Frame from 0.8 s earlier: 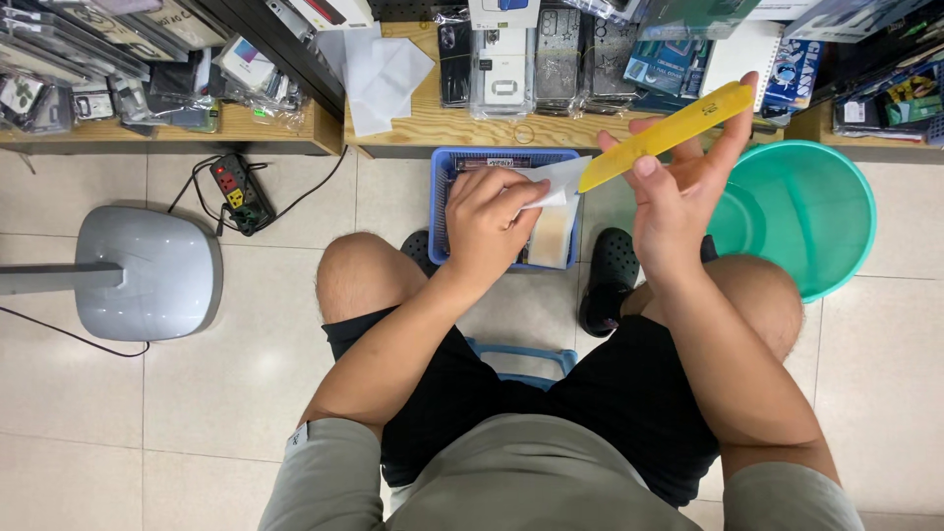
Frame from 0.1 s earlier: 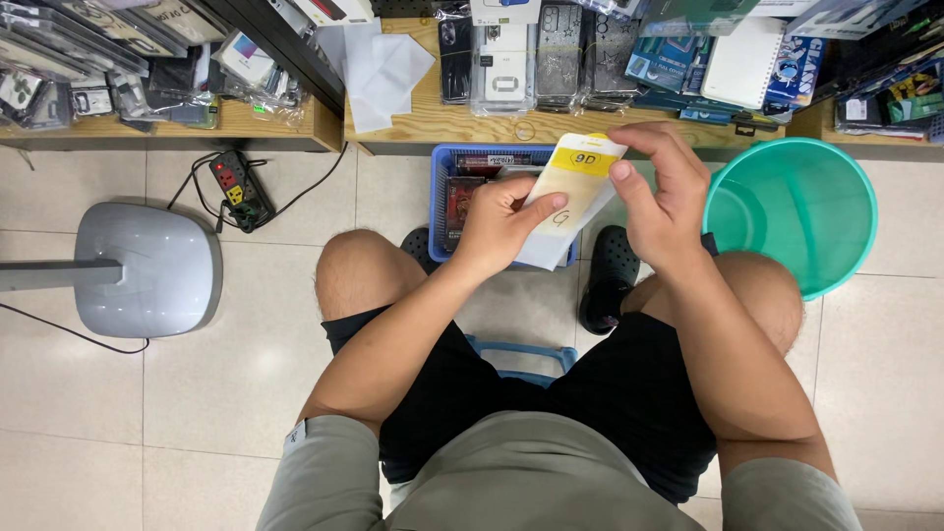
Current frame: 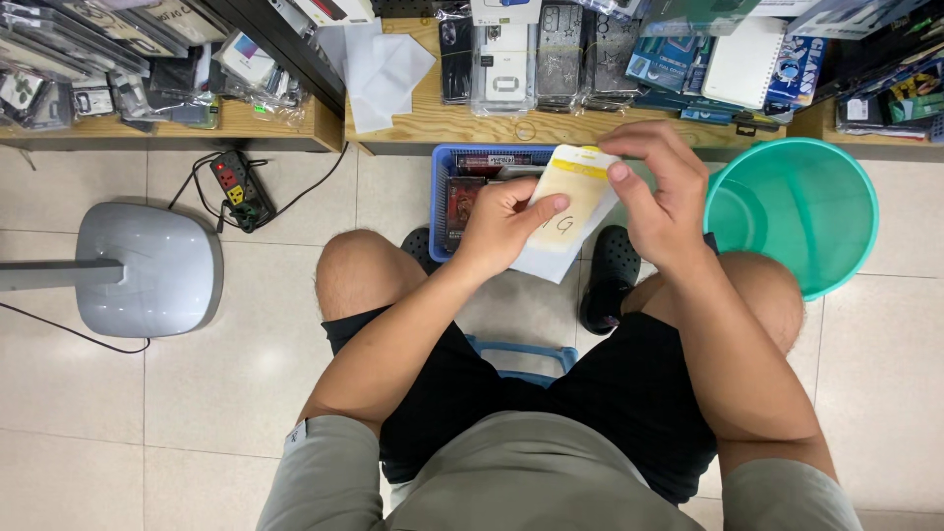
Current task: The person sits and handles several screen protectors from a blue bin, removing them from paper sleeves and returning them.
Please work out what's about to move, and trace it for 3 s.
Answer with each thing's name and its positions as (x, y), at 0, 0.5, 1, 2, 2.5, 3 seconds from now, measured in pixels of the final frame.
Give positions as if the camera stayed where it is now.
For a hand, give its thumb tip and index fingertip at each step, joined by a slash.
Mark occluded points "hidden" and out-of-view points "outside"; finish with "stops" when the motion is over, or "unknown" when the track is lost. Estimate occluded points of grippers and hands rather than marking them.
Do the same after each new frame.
white paper sleeve marked 7G: (561, 224) (556, 232) (525, 192) (544, 214) (532, 209) (532, 209)
left hand: (568, 196)/(561, 211) (565, 194)/(558, 207) (529, 149)/(533, 156) (481, 149)/(477, 128) (474, 164)/(477, 159) (483, 193)/(486, 195)
right hand: (614, 164)/(601, 147) (584, 186)/(581, 185) (562, 178)/(566, 173) (568, 219)/(586, 209) (489, 238)/(526, 218) (522, 235)/(523, 241)

